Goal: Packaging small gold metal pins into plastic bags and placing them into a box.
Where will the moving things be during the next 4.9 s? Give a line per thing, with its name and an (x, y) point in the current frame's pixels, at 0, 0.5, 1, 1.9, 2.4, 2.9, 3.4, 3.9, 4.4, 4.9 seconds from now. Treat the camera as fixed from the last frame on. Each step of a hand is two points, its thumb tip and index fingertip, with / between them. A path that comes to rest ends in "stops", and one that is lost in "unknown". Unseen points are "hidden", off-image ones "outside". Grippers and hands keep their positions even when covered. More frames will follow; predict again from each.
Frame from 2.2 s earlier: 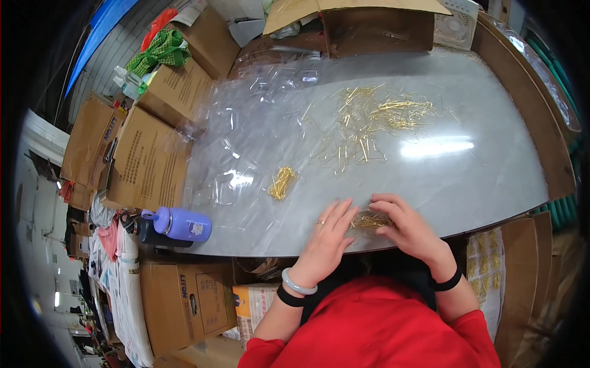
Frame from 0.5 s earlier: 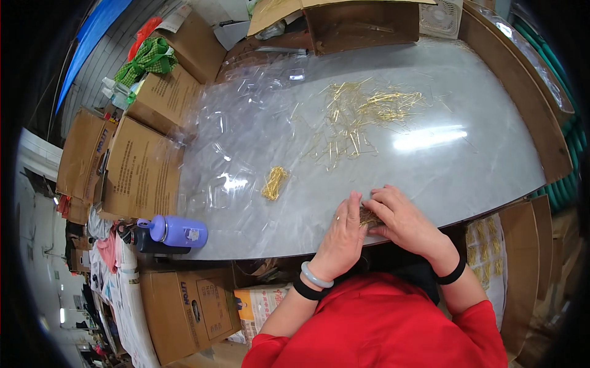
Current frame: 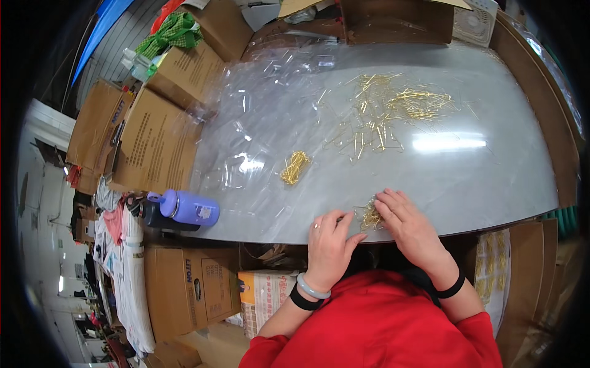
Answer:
bunch of gold pins: (372, 216) (372, 211) (374, 207) (376, 219) (379, 216) (379, 210) (356, 258) (350, 215) (359, 219) (381, 217)
clear plastic tray: hidden hidden hidden (270, 223) (274, 217) (365, 268) (359, 263) (352, 220) (361, 223) (383, 217)
left hand: (360, 236)/(349, 211) (367, 228)/(357, 197) (373, 225)/(368, 196) (366, 228)/(372, 211) (256, 218)/(249, 222) (346, 266)/(343, 271) (352, 262)/(354, 265) (340, 221)/(339, 218) (363, 241)/(344, 209) (376, 233)/(372, 201)
right hand: (387, 226)/(379, 202) (393, 219)/(382, 203) (395, 223)/(384, 206) (402, 225)/(388, 214) (403, 218)/(388, 209) (399, 217)/(390, 207) (378, 267)/(365, 258) (373, 223)/(360, 214) (381, 227)/(371, 220) (407, 217)/(405, 209)

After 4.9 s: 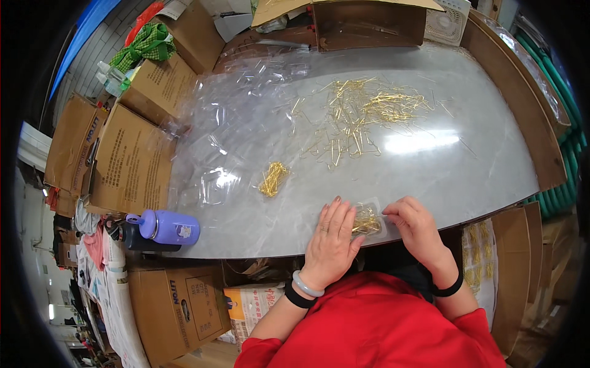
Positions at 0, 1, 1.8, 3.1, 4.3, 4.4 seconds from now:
bunch of gold pins: (365, 221) (347, 227) (336, 227) (345, 224) (304, 210) (305, 210)
clear plastic tray: (367, 221) (349, 227) (336, 229) (345, 227) (304, 211) (306, 211)
left hand: (361, 237)/(355, 206) (359, 239)/(332, 205) (361, 239)/(317, 204) (364, 237)/(318, 200) (310, 226)/(290, 203) (312, 226)/(292, 203)
right hand: (391, 219)/(388, 211) (362, 225)/(364, 213) (343, 227)/(339, 220) (358, 218)/(350, 211) (367, 209)/(365, 176) (367, 211)/(368, 176)

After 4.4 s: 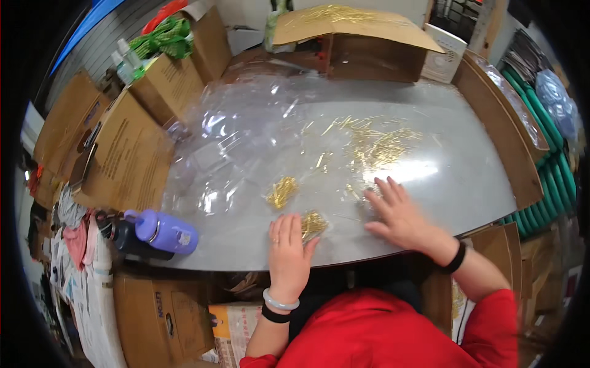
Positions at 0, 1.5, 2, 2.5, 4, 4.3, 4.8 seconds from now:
bunch of gold pins: (312, 224) (275, 234) stops
clear plastic tray: (313, 225) (276, 234) stops
bunch of gold pins: hidden hidden hidden (378, 215) (362, 226) (361, 233) (368, 233)
left hand: (315, 241)/(298, 218) (345, 255)/(341, 232) (350, 250)/(351, 220) (346, 252)/(345, 229) (359, 248)/(349, 212) (361, 248)/(356, 215) (362, 245)/(361, 218)
right hand: (366, 227)/(367, 196) (366, 234)/(362, 213) (366, 231)/(366, 207) (382, 201)/(386, 174) (382, 238)/(378, 221) (369, 238)/(364, 224) (375, 227)/(369, 210)

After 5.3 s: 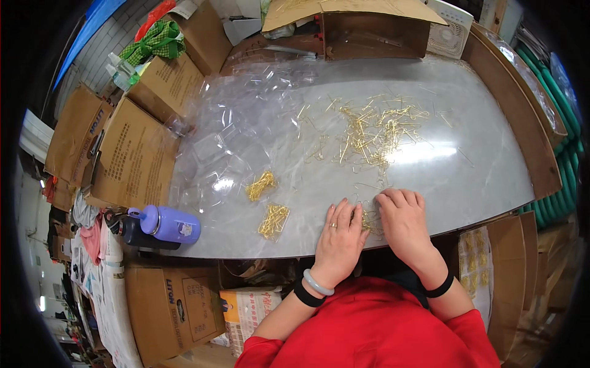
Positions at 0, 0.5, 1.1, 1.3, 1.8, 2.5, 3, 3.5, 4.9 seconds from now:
bunch of gold pins: (372, 221) (367, 223) (370, 225) (368, 225) (367, 225) (373, 224) (370, 224) (362, 225) (350, 227)
left hand: (365, 233)/(360, 207) (364, 233)/(360, 209) (365, 233)/(361, 207) (365, 233)/(358, 205) (361, 236)/(364, 206) (363, 234)/(366, 206) (363, 235)/(370, 208) (362, 235)/(359, 203) (335, 242)/(331, 216)
right hand: (383, 212)/(380, 195) (370, 215)/(367, 201) (378, 208)/(375, 186) (376, 223)/(373, 201) (379, 228)/(369, 213) (385, 210)/(384, 197) (378, 220)/(376, 204) (370, 222)/(374, 199) (361, 240)/(357, 214)

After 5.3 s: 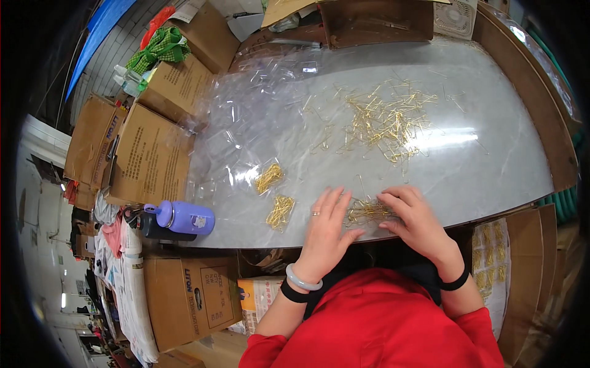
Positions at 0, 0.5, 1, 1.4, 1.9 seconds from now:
bunch of gold pins: (367, 211) (368, 215) (358, 218) (365, 222) (368, 215)
left hand: (357, 227)/(350, 192) (364, 227)/(364, 196) (354, 225)/(347, 186) (357, 225)/(359, 194) (355, 226)/(362, 194)
right hand: (384, 225)/(380, 198) (381, 221)/(375, 210) (365, 225)/(355, 197) (373, 234)/(366, 194) (386, 219)/(373, 196)

